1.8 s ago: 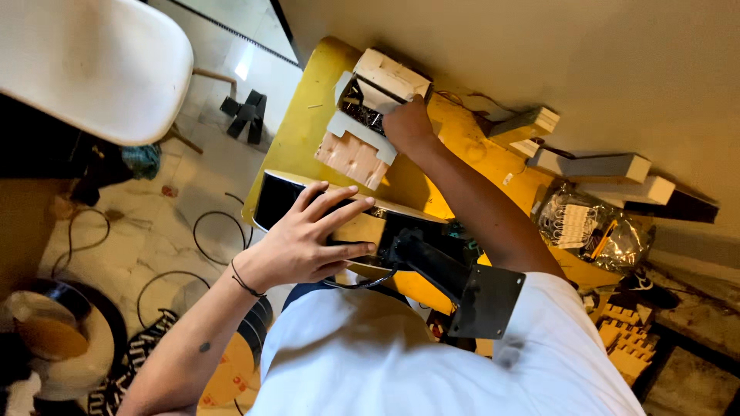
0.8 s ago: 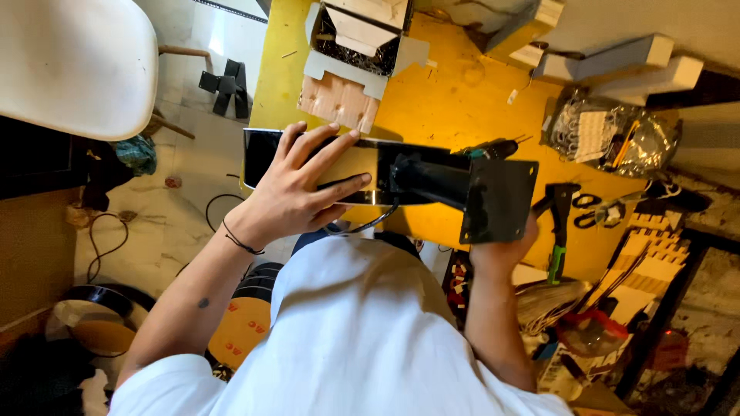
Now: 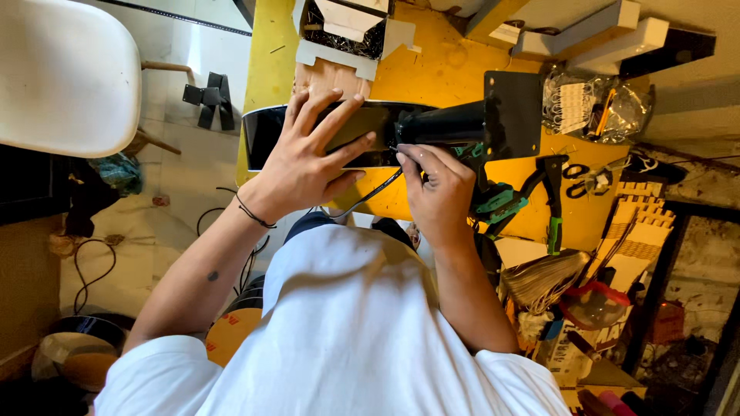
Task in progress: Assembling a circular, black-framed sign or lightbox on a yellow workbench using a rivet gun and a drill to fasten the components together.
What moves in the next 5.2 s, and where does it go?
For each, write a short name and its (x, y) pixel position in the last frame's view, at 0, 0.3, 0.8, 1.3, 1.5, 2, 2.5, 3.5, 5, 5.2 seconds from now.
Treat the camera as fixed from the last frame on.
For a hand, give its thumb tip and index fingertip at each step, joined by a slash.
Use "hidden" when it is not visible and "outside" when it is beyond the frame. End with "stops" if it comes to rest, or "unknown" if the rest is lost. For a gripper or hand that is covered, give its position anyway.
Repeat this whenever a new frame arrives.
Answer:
round black lightbox with mounting bracket: (347, 136) (344, 137) (343, 139) (345, 139) (350, 140) (384, 143) (428, 141) (438, 133) (413, 132) (409, 132)
black rivet gun with green handles: (543, 194) (543, 194) (543, 194) (543, 194) (543, 194) (543, 194) (543, 194) (576, 216) (533, 202) (523, 200)
left hand: (364, 167)/(374, 143) (353, 152)/(368, 135) (351, 153)/(371, 136) (369, 171)/(378, 154) (370, 171)/(382, 154) (382, 172)/(407, 153) (409, 172)/(445, 150) (446, 168)/(480, 145) (439, 167)/(473, 139) (441, 168)/(476, 140)
right hand: (400, 151)/(398, 151) (400, 149)/(396, 149) (399, 148)/(398, 145) (395, 154)/(397, 142) (427, 167)/(428, 148) (439, 143)/(446, 134) (504, 169)/(525, 147) (581, 212)/(598, 186) (548, 213)/(528, 203) (535, 210)/(516, 200)

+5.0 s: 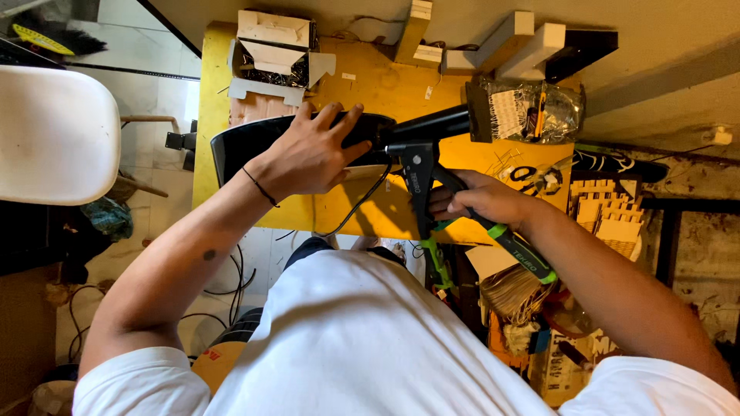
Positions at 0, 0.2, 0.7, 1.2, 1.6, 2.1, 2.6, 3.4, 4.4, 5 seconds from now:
round black lightbox with mounting bracket: (310, 143) (307, 144) (309, 145) (306, 146) (304, 145) (304, 145) (306, 143) (305, 144) (292, 147) (282, 154)
black rivet gun with green handles: (442, 199) (435, 199) (431, 205) (431, 205) (430, 205) (433, 205) (428, 204) (422, 203) (502, 242) (493, 206)
left hand: (343, 174)/(368, 145) (344, 174)/(371, 146) (353, 171)/(377, 146) (355, 171)/(374, 147) (352, 167)/(371, 145) (351, 172)/(369, 148) (355, 167)/(373, 145) (354, 167)/(372, 146) (309, 180)/(331, 155) (263, 156)/(267, 111)
right hand: (446, 206)/(428, 199) (436, 205)/(423, 198) (404, 214)/(408, 211) (404, 194)/(413, 203) (405, 206)/(412, 199) (410, 200)/(432, 189) (402, 209)/(405, 203) (397, 202)/(402, 203) (483, 228)/(494, 224) (471, 184)/(503, 187)

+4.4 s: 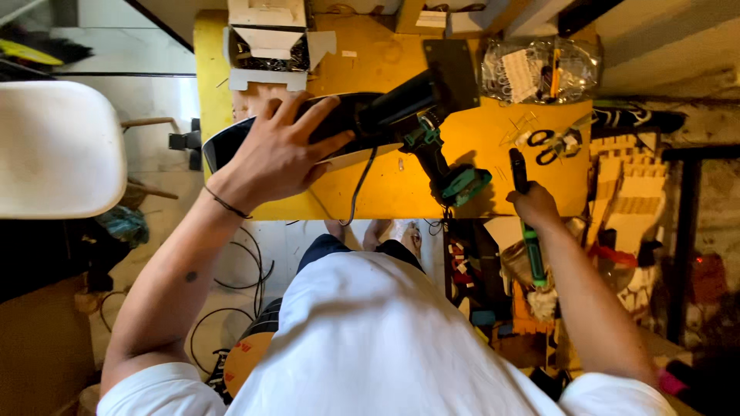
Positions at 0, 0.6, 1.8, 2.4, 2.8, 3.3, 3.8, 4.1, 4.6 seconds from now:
round black lightbox with mounting bracket: (305, 133) (298, 142) (280, 148) (267, 147) stops
black rivet gun with green handles: (526, 210) (512, 173) (504, 163) stops
left hand: (326, 166)/(346, 137) (278, 146)/(278, 97) (231, 163)/(222, 126) (212, 166)/(199, 137) (214, 170)/(200, 144) (216, 168)/(201, 144) (212, 160)/(202, 141) (208, 153)/(200, 136) (205, 157)/(194, 133)
right hand: (505, 197)/(515, 192) (487, 153)/(520, 153) (344, 134)/(344, 103) (338, 126)/(332, 107) (336, 125)/(329, 107) (337, 135)/(330, 108) (347, 134)/(344, 109) (346, 135)/(343, 115) (333, 137)/(328, 102)

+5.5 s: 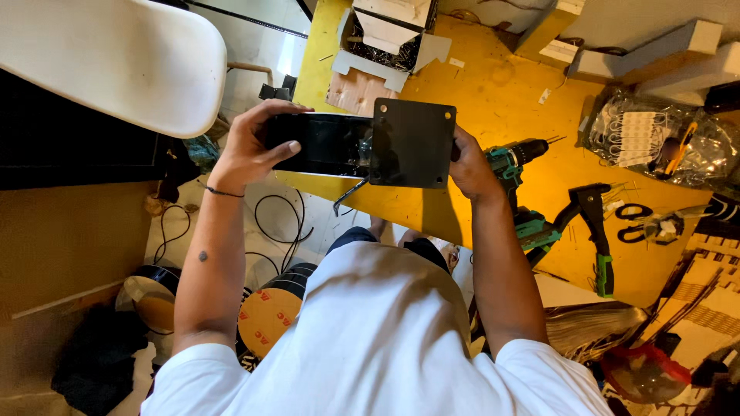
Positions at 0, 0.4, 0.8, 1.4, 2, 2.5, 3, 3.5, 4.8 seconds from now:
round black lightbox with mounting bracket: (358, 143) (358, 143) (356, 144) (366, 144) (381, 144) (374, 143) (378, 140) (368, 145) (337, 148)
teal and black cordless drill: (512, 191) (512, 191) (512, 191) (512, 191) (512, 191) (512, 191) (512, 191) (527, 207) (557, 172)
left hand: (304, 145)/(303, 111) (303, 143)/(302, 110) (303, 146)/(301, 111) (318, 143)/(318, 110) (352, 147)/(367, 124) (389, 182)/(372, 145) (371, 176)/(406, 142) (386, 175)/(418, 144) (392, 184)/(419, 185)
right hand: (419, 160)/(421, 128) (420, 156)/(422, 126) (420, 155)/(423, 119) (455, 151)/(444, 118) (442, 168)/(468, 125) (427, 161)/(449, 127) (557, 155)/(571, 131) (501, 197)/(511, 201) (543, 193)/(538, 151)

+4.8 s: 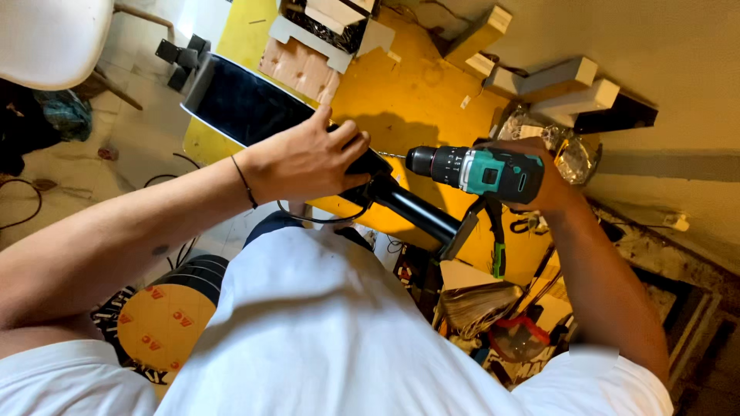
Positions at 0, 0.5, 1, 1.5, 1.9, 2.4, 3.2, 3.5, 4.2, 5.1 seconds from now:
round black lightbox with mounting bracket: (283, 125) (282, 126) (282, 129) (309, 141) (300, 138) (303, 137) (299, 139) (299, 140) (288, 148) (269, 155)
teal and black cordless drill: (491, 170) (486, 177) (485, 170) (513, 150) (497, 154) (494, 153) (486, 152) (486, 153) (516, 134) (433, 144)
left hand: (341, 170)/(368, 173) (336, 166)/(369, 174) (335, 166)/(366, 169) (336, 180)/(378, 163) (319, 182)/(366, 164) (323, 180)/(371, 162) (323, 180)/(369, 161) (323, 181)/(369, 162) (323, 172)/(360, 160) (268, 185)/(285, 169)
right hand: (477, 189)/(474, 151) (473, 200)/(458, 153) (476, 189)/(465, 144) (484, 164)/(486, 158) (474, 179)/(472, 161) (476, 177)/(458, 131) (475, 182)/(456, 125) (473, 180)/(457, 123) (507, 167)/(504, 110) (422, 151)/(430, 116)

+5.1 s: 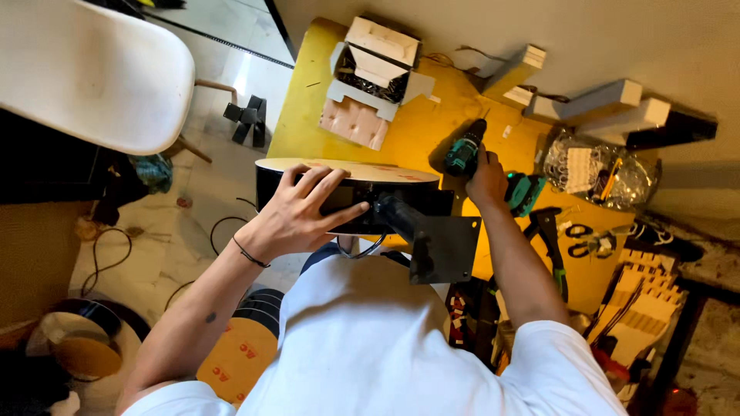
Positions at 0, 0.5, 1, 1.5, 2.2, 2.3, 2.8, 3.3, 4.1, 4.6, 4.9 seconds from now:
round black lightbox with mounting bracket: (347, 196) (318, 175) (313, 170) (316, 175) (336, 184) (336, 185) (335, 187) (344, 178) (411, 190) (400, 194) (401, 195)
black rivet gun with green handles: (543, 243) (543, 243) (543, 243) (543, 243) (543, 243) (543, 243) (543, 243) (543, 243) (548, 262) (566, 272) (546, 291)
left hand: (345, 222)/(362, 207) (297, 210)/(322, 165) (298, 202)/(315, 169) (307, 208)/(320, 167) (344, 218)/(368, 178) (345, 220)/(368, 179) (339, 222)/(368, 178) (345, 212)/(381, 171) (403, 221)/(443, 175) (412, 227)/(456, 197) (422, 228)/(463, 195)
right hand: (473, 179)/(479, 145) (455, 146)/(469, 115) (388, 92)/(392, 93) (384, 91)/(393, 89) (381, 178)/(378, 177) (383, 181)/(380, 181) (376, 181)/(379, 184) (447, 168)/(449, 137) (517, 258)/(567, 249) (553, 268)/(579, 251) (547, 306)/(545, 302)

